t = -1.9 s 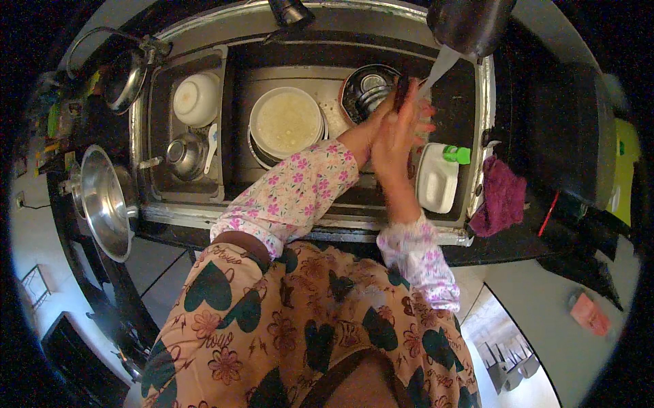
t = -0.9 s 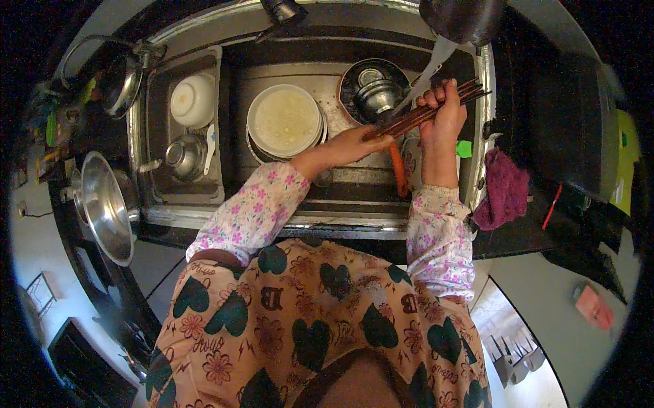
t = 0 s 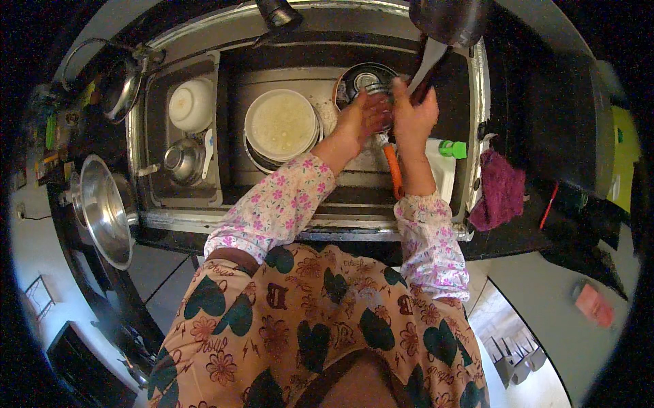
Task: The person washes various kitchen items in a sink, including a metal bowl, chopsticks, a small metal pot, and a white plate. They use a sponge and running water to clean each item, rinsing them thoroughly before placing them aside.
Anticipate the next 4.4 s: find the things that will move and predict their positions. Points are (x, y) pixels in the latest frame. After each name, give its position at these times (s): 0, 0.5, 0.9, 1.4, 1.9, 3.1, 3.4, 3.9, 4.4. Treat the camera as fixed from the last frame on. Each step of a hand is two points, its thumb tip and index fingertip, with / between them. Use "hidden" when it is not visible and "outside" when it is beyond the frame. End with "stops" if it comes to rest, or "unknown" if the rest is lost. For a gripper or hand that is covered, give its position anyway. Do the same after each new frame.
bundle of dark chopsticks: (421, 87) (373, 80) (387, 84) (391, 100) (379, 112) (391, 143) (372, 151) (357, 168) (322, 198)
left hand: (367, 91)/(387, 99) (380, 82)/(411, 90) (384, 86)/(413, 101) (380, 91)/(409, 103) (390, 113)/(400, 126) (381, 100)/(394, 112) (367, 93)/(392, 106) (355, 91)/(384, 100) (298, 127)/(335, 112)
right hand: (389, 85)/(405, 82) (380, 85)/(407, 85) (379, 101)/(402, 83) (390, 104)/(401, 95) (391, 118)/(388, 114) (412, 83)/(397, 104) (384, 95)/(378, 101) (372, 102)/(372, 74) (352, 131)/(353, 98)

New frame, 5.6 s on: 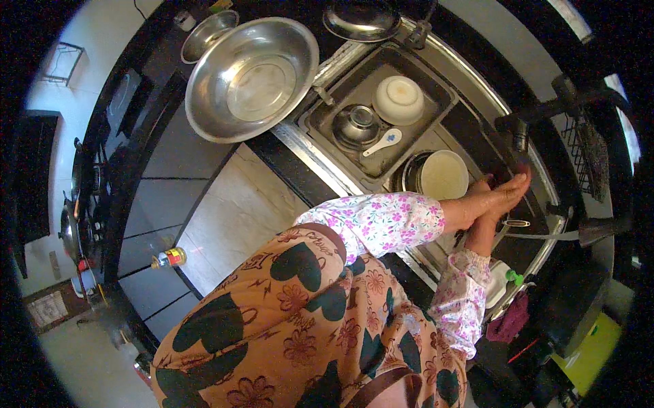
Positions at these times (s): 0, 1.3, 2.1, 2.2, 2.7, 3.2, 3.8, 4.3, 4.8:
bundle of dark chopsticks: (501, 184) (433, 111) (538, 194) stops
small clear drinking glass: hidden (459, 227) (503, 221) (525, 218) (538, 219) (533, 225) (533, 225) (529, 226) (525, 243)
left hand: (512, 180)/(513, 184) (371, 116)/(401, 92) (501, 206)/(510, 198) (514, 214)/(522, 203) (529, 226)/(528, 217) (538, 219)/(535, 223) (539, 219)/(533, 218) (534, 214)/(529, 213) (530, 253)/(529, 243)
right hand: (524, 182)/(528, 172) (467, 225)/(472, 221) (503, 226)/(509, 218) (524, 226)/(529, 218) (537, 214)/(539, 214) (533, 225)/(542, 220) (532, 226)/(539, 222) (528, 228)/(527, 224) (553, 249)/(549, 250)

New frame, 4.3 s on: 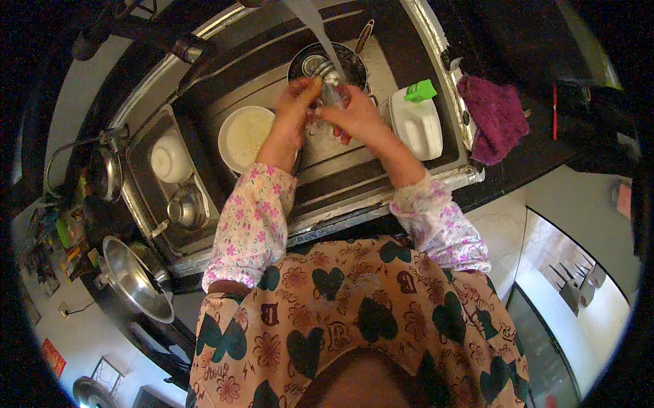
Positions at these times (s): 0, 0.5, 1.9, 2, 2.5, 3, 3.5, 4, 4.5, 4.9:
small clear drinking glass: (331, 99) (360, 116) (316, 153) (310, 152) (286, 165) (312, 164) (287, 160) (294, 162) (289, 166) (280, 166)
left hand: (313, 83)/(317, 82) (379, 121)/(373, 101) (315, 148)/(326, 119) (313, 145)/(320, 113) (265, 130)/(282, 132) (297, 143)/(311, 149) (256, 128)/(269, 139) (288, 149)/(299, 150) (281, 151)/(296, 151) (256, 157)/(275, 159)
right hand: (320, 114)/(330, 97) (415, 61)/(417, 64) (314, 150)/(312, 166) (310, 138)/(302, 154) (289, 163)/(281, 152) (305, 141)/(310, 148) (274, 137)/(263, 138) (297, 174)/(288, 150) (294, 176)/(277, 144) (279, 156)/(272, 147)

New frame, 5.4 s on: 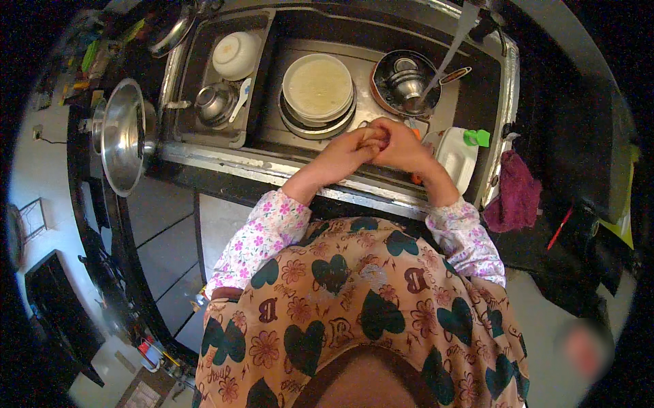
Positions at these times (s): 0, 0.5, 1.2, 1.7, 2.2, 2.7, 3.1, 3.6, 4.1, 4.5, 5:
small clear drinking glass: (372, 141) (428, 92) (437, 112) (444, 123) (436, 115) (436, 99) (433, 101) (339, 107) (332, 116) (368, 104) (412, 74)
small grey scouring cloth: hidden hidden hidden hidden hidden (229, 132) (340, 103) (394, 116) (385, 132) (386, 93) (428, 76)
left hand: (376, 144)/(385, 146) (431, 87)/(430, 82) (447, 114)/(446, 109) (446, 130)/(444, 126) (230, 118)/(231, 113) (225, 120)/(221, 119) (332, 97)/(328, 84) (326, 86)/(347, 107) (317, 99)/(333, 111) (368, 87)/(371, 100) (418, 43)/(421, 73)
right hand: (366, 150)/(369, 132) (412, 89)/(427, 74) (424, 115)/(428, 88) (434, 128)/(440, 101) (461, 105)/(436, 102) (456, 98)/(433, 92) (447, 93)/(440, 87) (389, 108)/(393, 100) (384, 130)/(384, 125) (382, 102)/(387, 82) (432, 71)/(441, 64)

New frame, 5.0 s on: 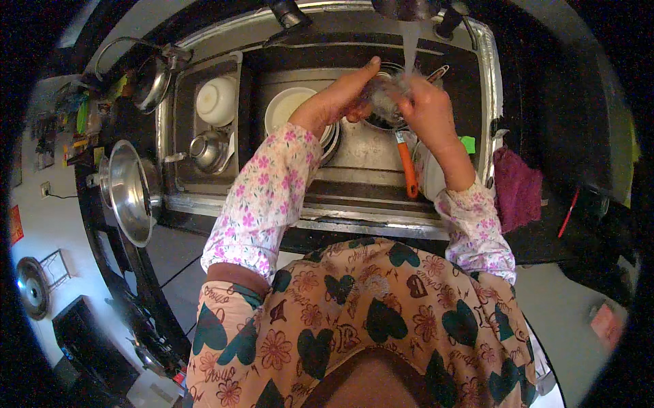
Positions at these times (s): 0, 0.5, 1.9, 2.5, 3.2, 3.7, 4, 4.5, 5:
small clear drinking glass: (378, 97) (388, 96) (410, 98) (406, 98) (386, 79) (402, 105) (406, 103) (411, 107) (404, 108)
small grey scouring cloth: (389, 98) (399, 95) (416, 101) (411, 110) (389, 160) (364, 165) stops
left hand: (377, 65)/(386, 93) (388, 68)/(389, 85) (400, 80)/(391, 75) (398, 83)/(394, 77) (392, 70)/(377, 58) (384, 100)/(387, 108) (366, 125)/(363, 120) (402, 102)/(407, 103) (387, 93)/(394, 97)
right hand: (395, 90)/(403, 80) (401, 89)/(412, 80) (396, 92)/(401, 94) (394, 102)/(403, 91) (383, 159)/(391, 155) (396, 107)/(411, 92) (392, 115)/(414, 87) (415, 118)/(417, 87) (398, 124)/(411, 94)

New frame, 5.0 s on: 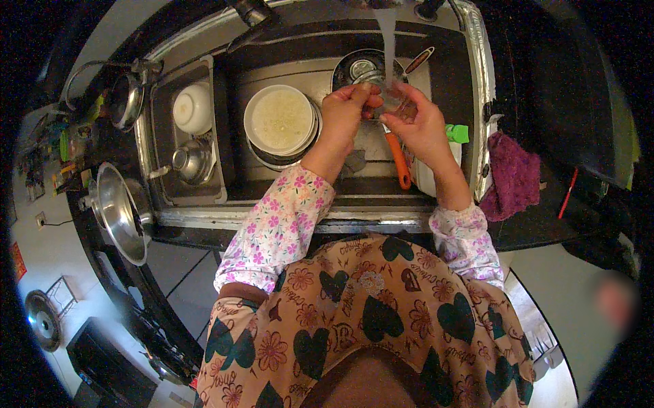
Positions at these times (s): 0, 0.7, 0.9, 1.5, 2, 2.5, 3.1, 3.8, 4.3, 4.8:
small clear drinking glass: (387, 101) (387, 97) (387, 96) (392, 90) (504, 91) hidden hidden hidden hidden hidden
small grey scouring cloth: (355, 161) (355, 161) (355, 161) (355, 161) (355, 161) (355, 161) (355, 161) (343, 161) (342, 174) (397, 128)
left hand: (368, 86)/(375, 90) (313, 118)/(308, 111) (311, 135)/(307, 128) (320, 136)/(316, 129) (321, 139)/(317, 132) (252, 95)/(227, 85) (250, 21)/(245, 13) (292, 136)/(288, 126) (337, 155)/(341, 149) (402, 129)/(391, 111)
right hand: (381, 119)/(394, 85) (375, 109)/(397, 90) (389, 97)/(382, 101) (395, 104)/(407, 75) (520, 94)/(513, 70) (469, 74)/(474, 60) outside (351, 166)/(341, 157) (357, 178)/(349, 170) (435, 101)/(425, 103)

